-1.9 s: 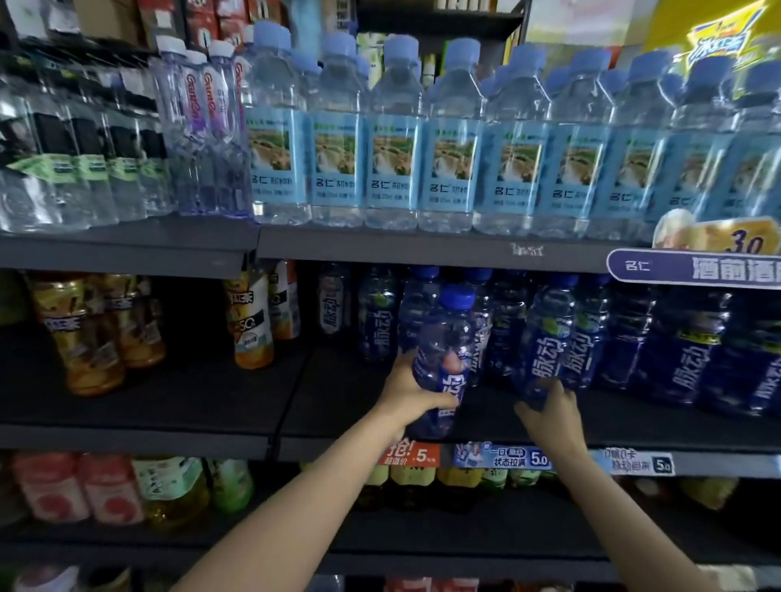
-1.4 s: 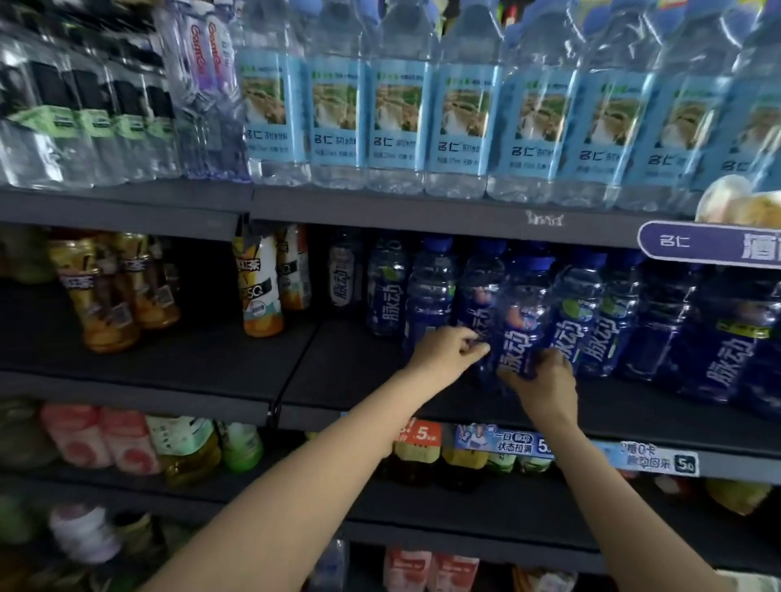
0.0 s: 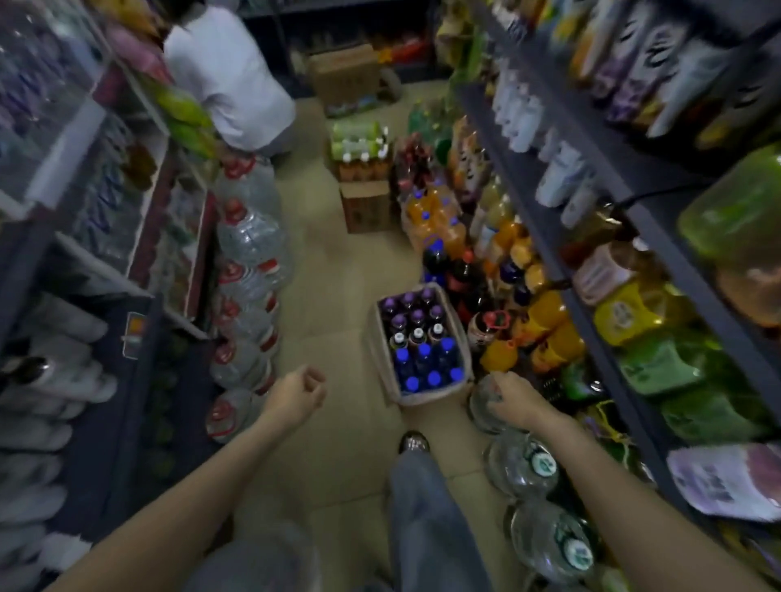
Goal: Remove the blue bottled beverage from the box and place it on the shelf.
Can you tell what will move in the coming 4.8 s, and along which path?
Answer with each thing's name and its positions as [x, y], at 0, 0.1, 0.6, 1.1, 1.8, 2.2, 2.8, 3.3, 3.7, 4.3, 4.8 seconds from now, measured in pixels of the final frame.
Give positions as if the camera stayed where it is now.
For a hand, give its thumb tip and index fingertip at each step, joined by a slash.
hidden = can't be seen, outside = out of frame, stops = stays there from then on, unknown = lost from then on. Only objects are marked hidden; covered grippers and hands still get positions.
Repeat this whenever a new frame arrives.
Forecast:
blue drink bottle: [404, 363] [404, 363] [404, 363] [397, 340] [354, 362] [391, 306] outside hidden hidden hidden hidden
blue drink bottle: [425, 358] [425, 358] [425, 358] [422, 357] [417, 355] [437, 282] hidden hidden hidden hidden hidden
left hand: [318, 391]/[321, 386] [327, 364]/[329, 359] [366, 335]/[367, 332] [391, 358]/[379, 343] [368, 363]/[361, 359] [406, 317]/[399, 302] outside unknown
right hand: [488, 402]/[488, 387] [476, 373]/[476, 370] [407, 359]/[408, 343] [393, 342]/[397, 333] [420, 358]/[418, 339] [447, 282]/[453, 262] unknown

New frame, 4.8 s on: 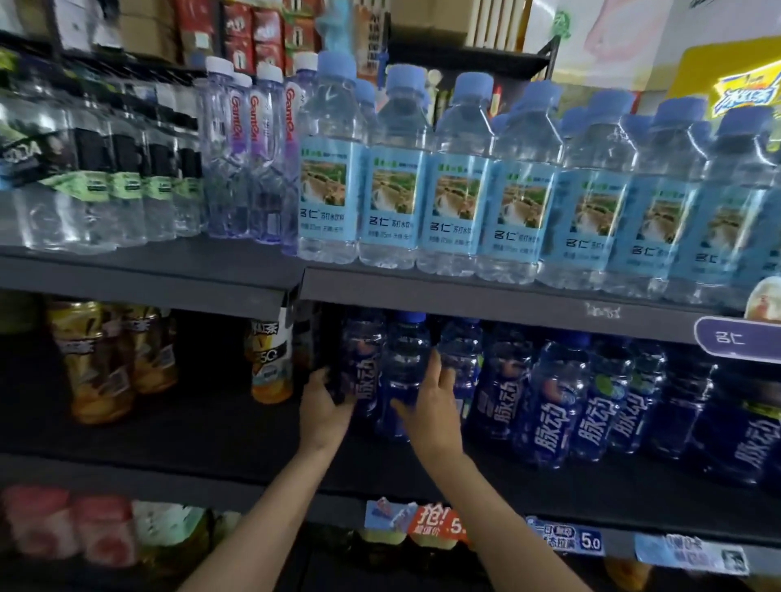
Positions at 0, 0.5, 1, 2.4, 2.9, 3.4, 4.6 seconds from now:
left hand: [355, 388]/[336, 367] outside unknown
right hand: [394, 400]/[435, 345] [137, 546]/[147, 494] outside outside outside outside outside

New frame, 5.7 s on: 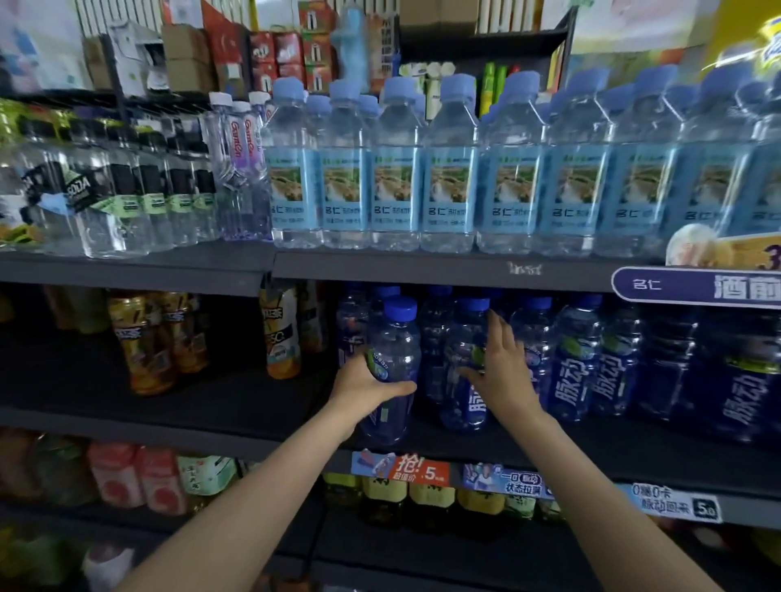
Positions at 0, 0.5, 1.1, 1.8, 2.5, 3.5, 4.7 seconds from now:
blue drink bottle: [390, 371] [409, 366] [417, 364] stops
left hand: [415, 387]/[394, 355] [417, 410]/[390, 351] [253, 454]/[246, 445] outside outside outside outside
right hand: [460, 364]/[491, 307] [460, 362]/[494, 310] [312, 426]/[301, 387] outside outside outside outside

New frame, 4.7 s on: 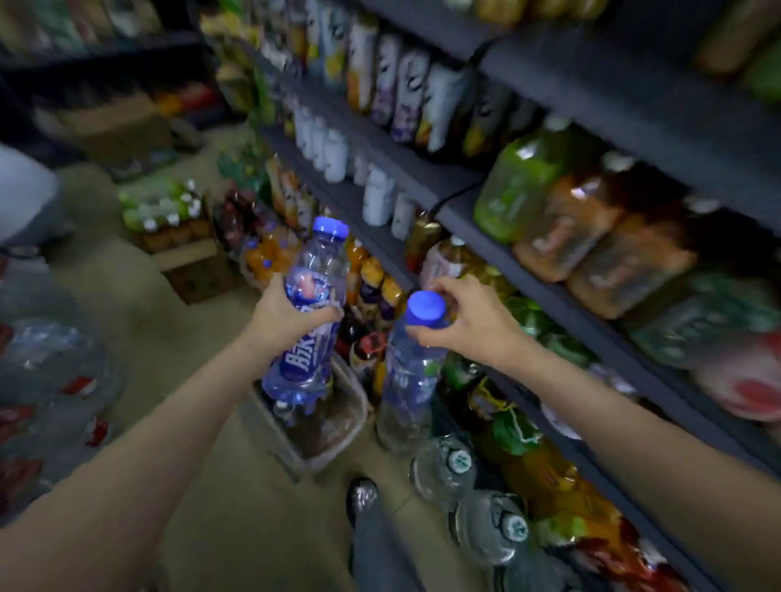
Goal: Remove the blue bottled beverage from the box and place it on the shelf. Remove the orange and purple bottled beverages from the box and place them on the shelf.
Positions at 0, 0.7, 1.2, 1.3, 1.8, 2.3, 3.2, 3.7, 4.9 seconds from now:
blue drink bottle: [307, 317] outside hidden hidden hidden hidden hidden hidden hidden

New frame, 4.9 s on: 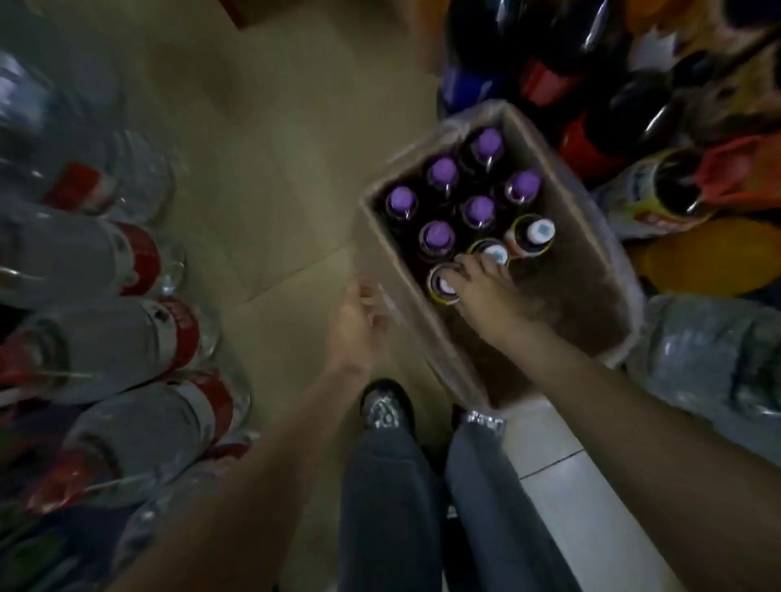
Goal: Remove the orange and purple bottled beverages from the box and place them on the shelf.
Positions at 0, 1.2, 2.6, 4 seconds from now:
orange iced tea bottle with white cap: [444, 284] [369, 313] hidden hidden
orange iced tea bottle with white cap: [489, 255] [490, 286] hidden hidden
left hand: [376, 314]/[372, 277] [402, 316]/[387, 300] unknown
right hand: [468, 304]/[451, 277] [493, 287]/[488, 256] unknown

